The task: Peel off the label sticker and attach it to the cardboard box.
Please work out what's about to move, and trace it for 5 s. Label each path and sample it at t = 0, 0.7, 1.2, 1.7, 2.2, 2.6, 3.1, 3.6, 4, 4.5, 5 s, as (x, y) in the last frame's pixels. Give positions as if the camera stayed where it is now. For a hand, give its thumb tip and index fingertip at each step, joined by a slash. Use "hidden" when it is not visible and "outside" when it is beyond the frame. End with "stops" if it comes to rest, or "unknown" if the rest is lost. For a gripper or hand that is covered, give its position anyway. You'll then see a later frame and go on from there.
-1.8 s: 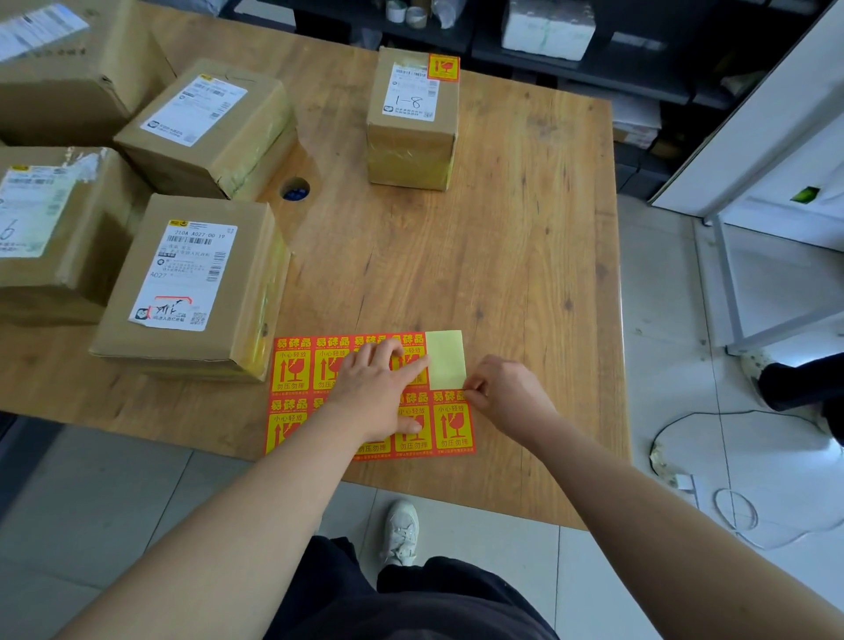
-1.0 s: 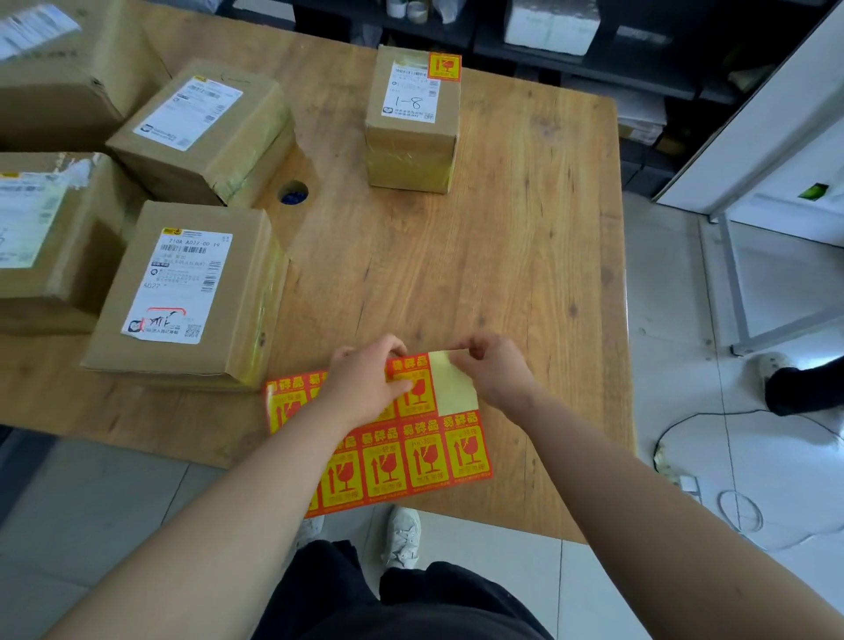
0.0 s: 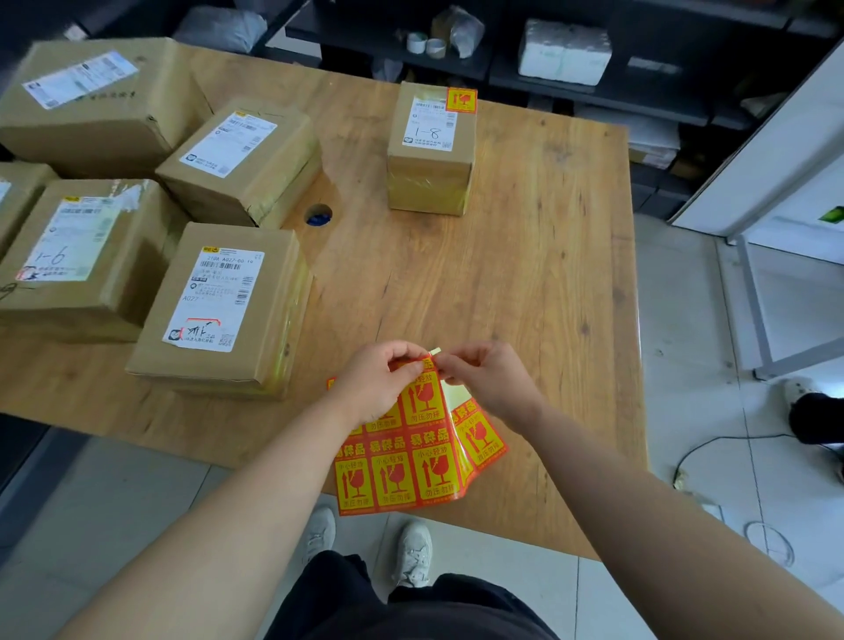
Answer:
sheet of red and yellow fragile stickers: (411, 442) (422, 449) (419, 457) (405, 441) (387, 435) (377, 425) stops
red and yellow fragile sticker: (423, 393) (430, 397) (431, 404) (455, 375) (475, 350) (417, 329) (309, 283) (236, 296) (233, 338) (198, 339) (193, 337)
red and yellow fragile sticker: (385, 420) (396, 425) (393, 432) (395, 402) (383, 397) (374, 394) stops
left hand: (423, 363)/(435, 360) (429, 365)/(433, 365) (433, 370)/(439, 371) (386, 371)/(391, 376) (461, 382)/(433, 351) (402, 328)/(396, 335) (284, 282)/(288, 291) (214, 289)/(206, 305) (211, 321)/(204, 335) (183, 321)/(164, 341) (176, 320)/(150, 345)
right hand: (434, 356)/(429, 365) (435, 366)/(429, 363) (444, 367)/(447, 375) (488, 375)/(482, 381) (494, 347)/(490, 355) (427, 306)/(439, 320) (326, 284)/(329, 300) (252, 299)/(268, 321) (251, 341)/(254, 364) (225, 339)/(224, 363) (217, 339)/(215, 355)

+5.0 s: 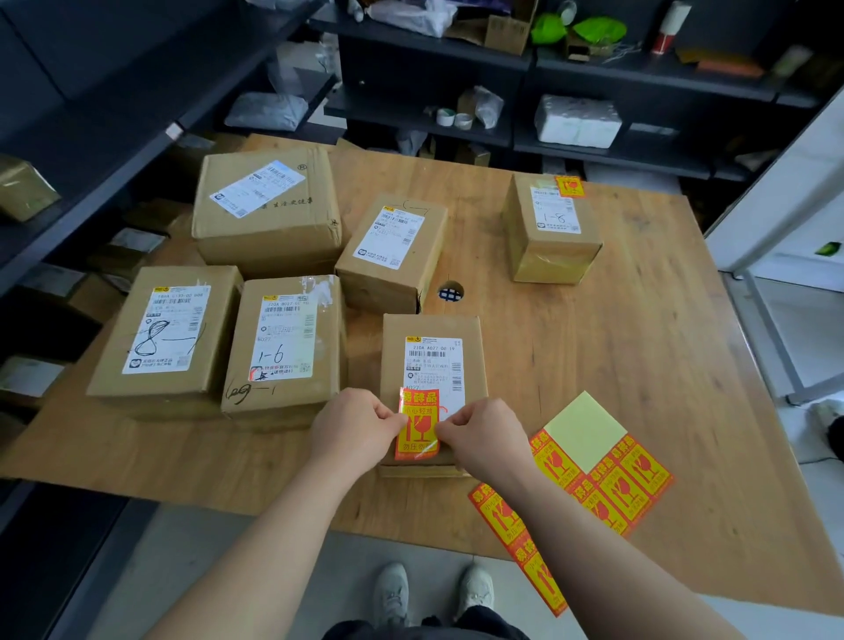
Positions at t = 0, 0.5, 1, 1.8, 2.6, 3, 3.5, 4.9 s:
red and yellow fragile sticker: (418, 424) (418, 425) (417, 426) (419, 426) (421, 426) (426, 422) (587, 304) (630, 224)
cardboard box with red-marked shipping label: (433, 392) (433, 392) (433, 392) (433, 392) (433, 392) (441, 390) (596, 295) (634, 218)
left hand: (405, 409)/(389, 436) (407, 408)/(391, 431) (400, 425)/(404, 389) (407, 438)/(403, 384) (398, 435)/(399, 385) (408, 436)/(400, 395) (566, 316)/(573, 308) (629, 208)/(605, 216)
right hand: (440, 424)/(441, 440) (434, 423)/(442, 438) (433, 428)/(435, 401) (434, 445)/(421, 401) (453, 457)/(435, 429) (459, 431)/(485, 394) (634, 312)/(659, 288) (662, 218)/(665, 204)

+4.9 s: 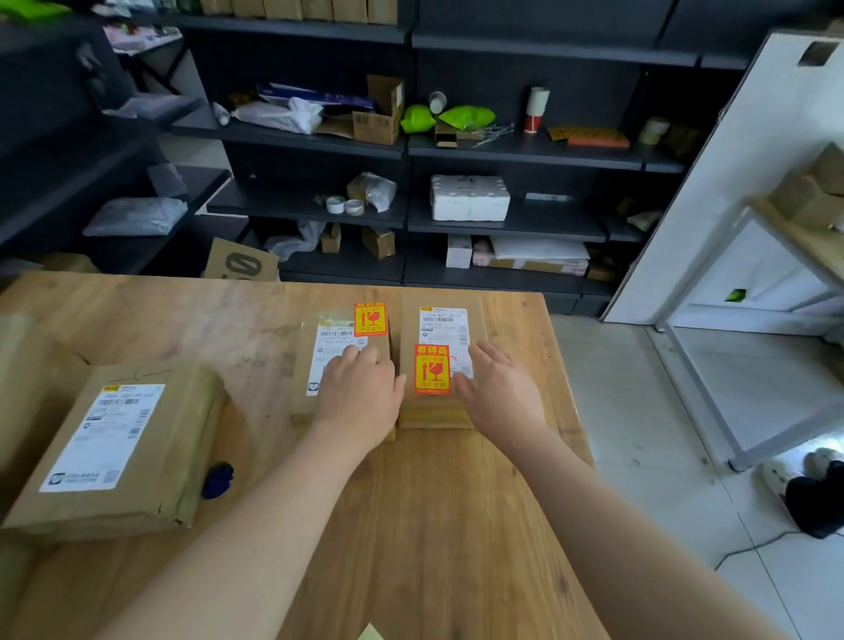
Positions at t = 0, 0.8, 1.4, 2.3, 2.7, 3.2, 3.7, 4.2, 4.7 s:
sheet of red and yellow fragile stickers: (371, 633) (371, 633) (371, 633) outside outside outside outside outside outside
small cardboard box with white shipping label: (121, 449) (130, 445) (111, 598) outside stops
left hand: (402, 366)/(387, 370) (42, 497)/(13, 500) outside outside outside outside outside outside outside
right hand: (455, 367)/(466, 342) (124, 483)/(164, 463) outside outside outside outside outside outside outside

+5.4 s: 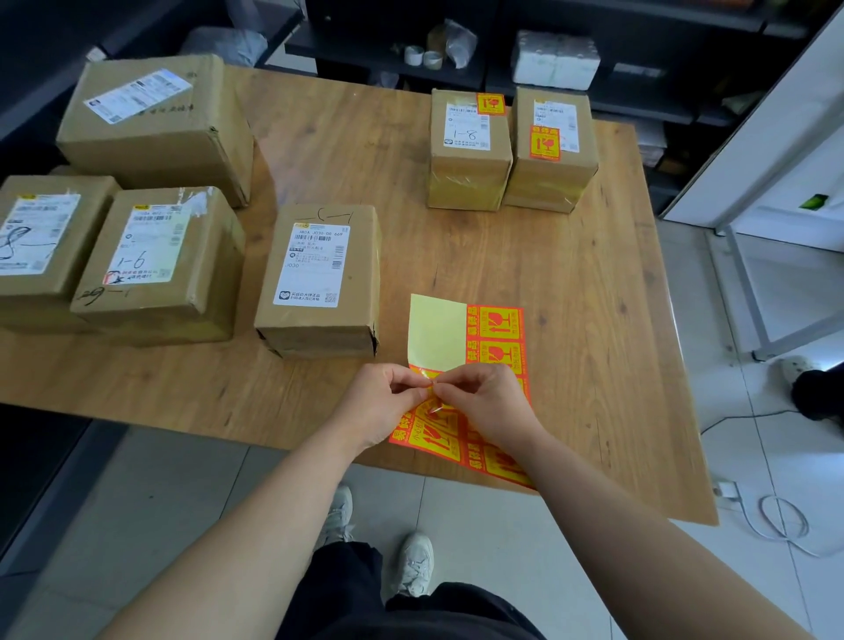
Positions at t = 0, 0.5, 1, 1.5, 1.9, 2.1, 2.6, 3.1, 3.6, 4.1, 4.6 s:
sheet of red and yellow fragile stickers: (468, 389) (448, 428) (424, 428) (421, 421) stops
red and yellow fragile sticker: (435, 392) (448, 389) (477, 382) (464, 374) (413, 360) (373, 322) (335, 304) (345, 298) (346, 303) (345, 299) (302, 295)
left hand: (429, 390)/(437, 384) (395, 399)/(402, 391) (362, 394)/(381, 396) (466, 387)/(450, 370) (398, 347)/(399, 353) (348, 314)/(352, 324) (312, 282)/(310, 297) (326, 279)/(306, 301) (331, 281)/(314, 291) (327, 278)/(306, 306) (287, 276)/(273, 300)
right hand: (436, 384)/(433, 385) (467, 395)/(465, 403) (493, 386)/(483, 391) (471, 361)/(467, 370) (414, 329)/(417, 343) (387, 306)/(398, 322) (354, 299)/(359, 324) (360, 294)/(365, 313) (356, 295)/(362, 316) (359, 290)/(360, 312) (325, 289)/(335, 312)

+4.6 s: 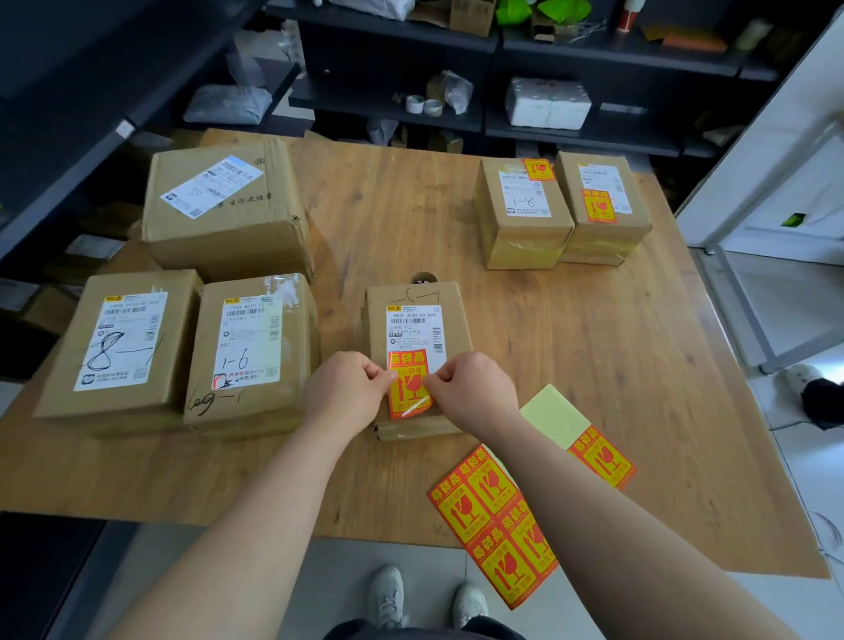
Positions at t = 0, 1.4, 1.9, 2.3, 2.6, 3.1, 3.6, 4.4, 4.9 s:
red and yellow fragile sticker: (409, 383) (391, 383) (399, 387) (424, 384) (449, 383) (422, 383) (396, 378) stops
left hand: (394, 365)/(383, 391) (376, 366)/(360, 394) (386, 369)/(367, 396) (408, 373)/(393, 398) (433, 367)/(416, 394) (405, 368)/(388, 401) (383, 363)/(367, 396) (382, 368)/(362, 398) (379, 369)/(368, 369)
right hand: (433, 376)/(445, 398) (418, 374)/(435, 394) (408, 379)/(427, 395) (427, 381)/(449, 392) (460, 374)/(469, 391) (434, 378)/(452, 393) (408, 373)/(424, 388) (401, 380)/(427, 388) (412, 380)/(426, 379)

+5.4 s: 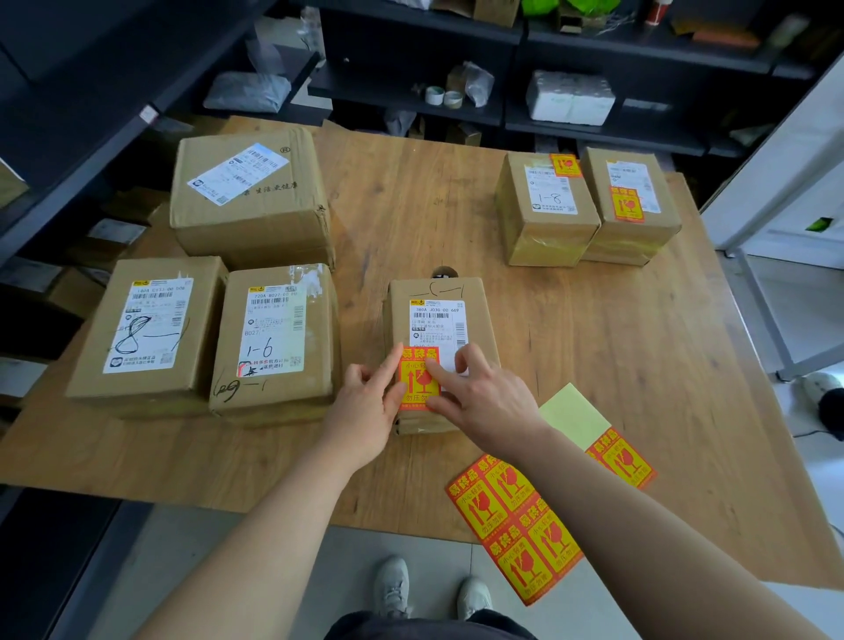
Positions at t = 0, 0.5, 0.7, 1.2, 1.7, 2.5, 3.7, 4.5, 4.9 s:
sheet of red and yellow fragile stickers: (545, 492) (545, 492) (545, 492) (545, 492) (545, 492) (545, 492) (545, 492) (554, 485) (561, 481)
red and yellow fragile sticker: (419, 377) (419, 381) (419, 380) (429, 316) (435, 190) stops
small cardboard box with white shipping label: (440, 351) (440, 351) (440, 351) (450, 311) (453, 193) stops
cardboard box marked 1-6: (277, 342) (277, 342) (277, 342) (277, 342) (277, 342) (277, 342) (377, 370) stops
left hand: (402, 381)/(397, 338) (406, 386)/(395, 340) (403, 388)/(384, 353) (423, 331)/(430, 321) (419, 196)/(427, 199) (384, 244)/(374, 243) (359, 410)/(340, 388) (495, 488)/(457, 451) (496, 472)/(488, 478)
right hand: (428, 396)/(431, 359) (433, 377)/(425, 339) (453, 411)/(439, 380) (465, 346)/(489, 323) (464, 205)/(486, 195) (431, 227)/(444, 208) (424, 389)/(435, 359) (538, 465)/(518, 427) (516, 463)/(506, 445)

